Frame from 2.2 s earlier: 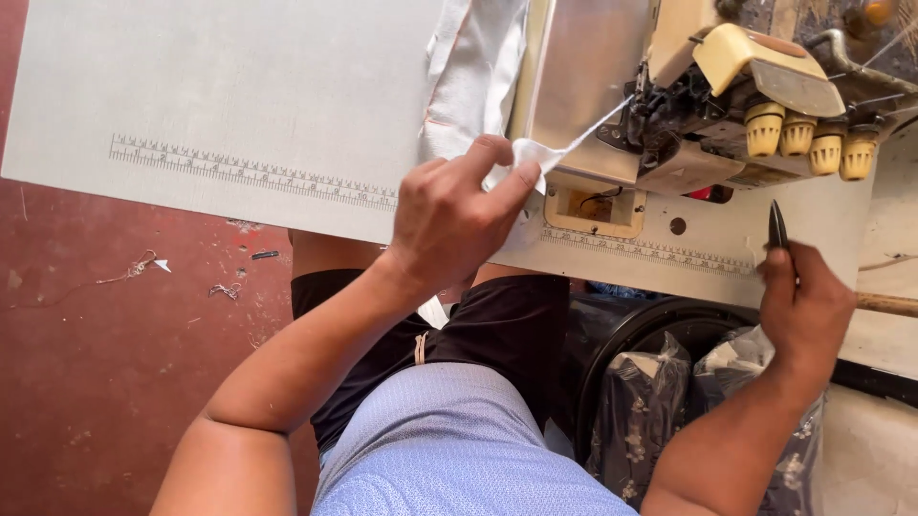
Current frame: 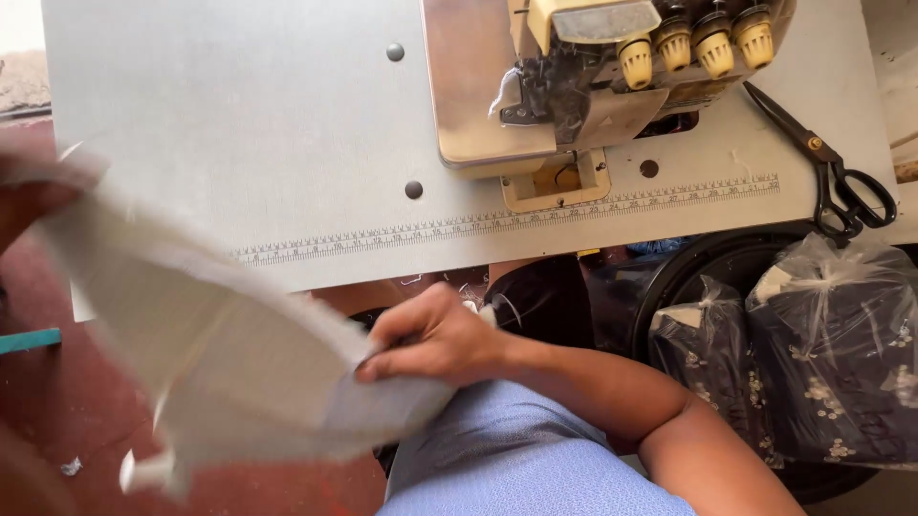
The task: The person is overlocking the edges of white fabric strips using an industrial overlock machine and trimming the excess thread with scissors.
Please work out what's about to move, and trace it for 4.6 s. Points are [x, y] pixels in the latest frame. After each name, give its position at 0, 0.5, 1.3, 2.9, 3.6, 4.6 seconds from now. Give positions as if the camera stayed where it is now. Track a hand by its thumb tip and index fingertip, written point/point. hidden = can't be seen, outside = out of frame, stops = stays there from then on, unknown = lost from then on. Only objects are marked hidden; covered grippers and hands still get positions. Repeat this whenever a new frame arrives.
white fabric piece: [237, 351] [505, 239] [521, 254] [482, 180] [494, 159] [469, 68]
left hand: [51, 199]/[87, 161] [516, 116]/[512, 93] [546, 162]/[525, 111] [446, 19]/outside [537, 166]/[529, 120] [534, 123]/[527, 132]
right hand: [362, 376]/[372, 367] [551, 302]/[549, 336] [554, 323]/[575, 350] [533, 257]/[520, 245] [543, 277]/[538, 284] [538, 247]/[532, 248]

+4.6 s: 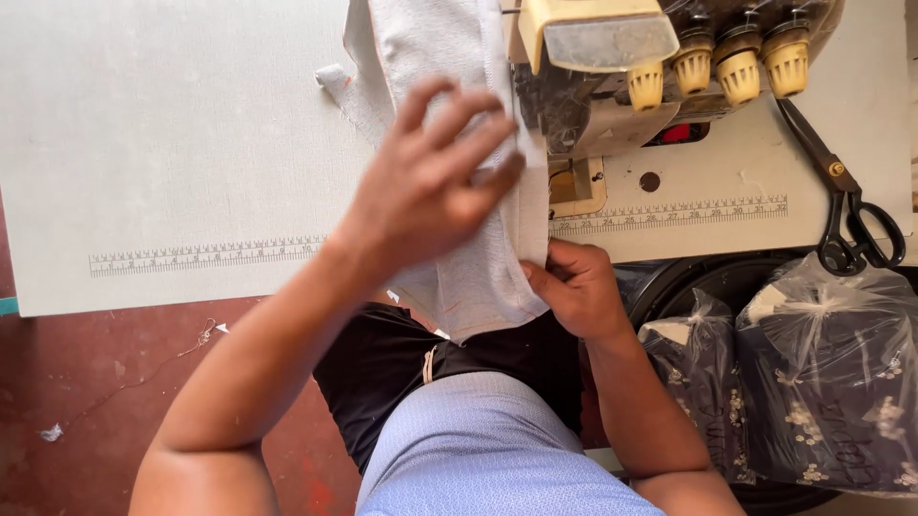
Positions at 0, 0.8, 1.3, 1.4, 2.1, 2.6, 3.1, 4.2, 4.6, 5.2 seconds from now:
white fabric piece: [452, 72] [456, 90] [446, 49] [444, 73] [437, 52] [434, 26] outside [314, 175] [335, 198] [358, 247]
black tailor's scissors: [838, 173] [838, 173] [838, 173] [838, 173] [838, 173] [838, 173] [834, 169] [629, 187] [618, 244] [454, 330]
left hand: [521, 146]/[512, 157] [537, 243]/[528, 191] [510, 208]/[528, 149] [535, 246]/[521, 214] [516, 252]/[524, 191] [495, 248]/[530, 173] [496, 190]/[518, 94] [441, 227]/[455, 225] [392, 320]/[377, 293] [330, 336]/[326, 324]
right hand: [522, 270]/[515, 268] [516, 269]/[540, 292] [515, 237]/[517, 243] [514, 242]/[517, 253] [528, 206]/[530, 236] [531, 172]/[514, 195] [780, 143]/[818, 120] [515, 172]/[546, 178] [574, 234]/[591, 239] [405, 336]/[418, 336]

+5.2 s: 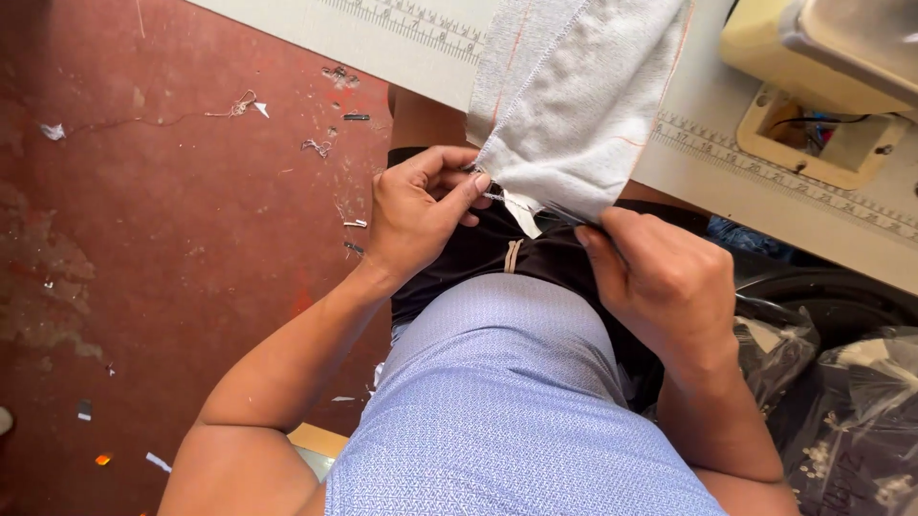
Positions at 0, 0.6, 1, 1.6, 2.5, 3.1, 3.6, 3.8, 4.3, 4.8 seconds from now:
white fabric piece: [581, 86] [560, 92] [557, 95] [600, 10] [571, 292] [609, 265] [642, 251] [684, 245] [694, 239] [545, 237]
black tailor's scissors: [631, 241] [556, 244] [538, 238] [610, 232] [879, 370] [795, 373] [793, 291] [670, 302] [660, 283] [698, 263]
left hand: [486, 178]/[484, 162] [475, 223]/[465, 228] [487, 243]/[477, 245] [511, 206]/[555, 193] [461, 223]/[442, 219] [385, 168]/[375, 157] [527, 200]/[519, 207] [570, 231]/[566, 229] [587, 267]/[582, 254] [430, 230]/[416, 242]
right hand: [590, 223]/[601, 229] [526, 233]/[558, 257] [512, 232]/[536, 248] [527, 211]/[569, 174] [819, 356]/[814, 341] [817, 311]/outside [784, 290]/[772, 279] [618, 272]/[622, 272] [602, 257]/[607, 257] [643, 249]/[673, 216]

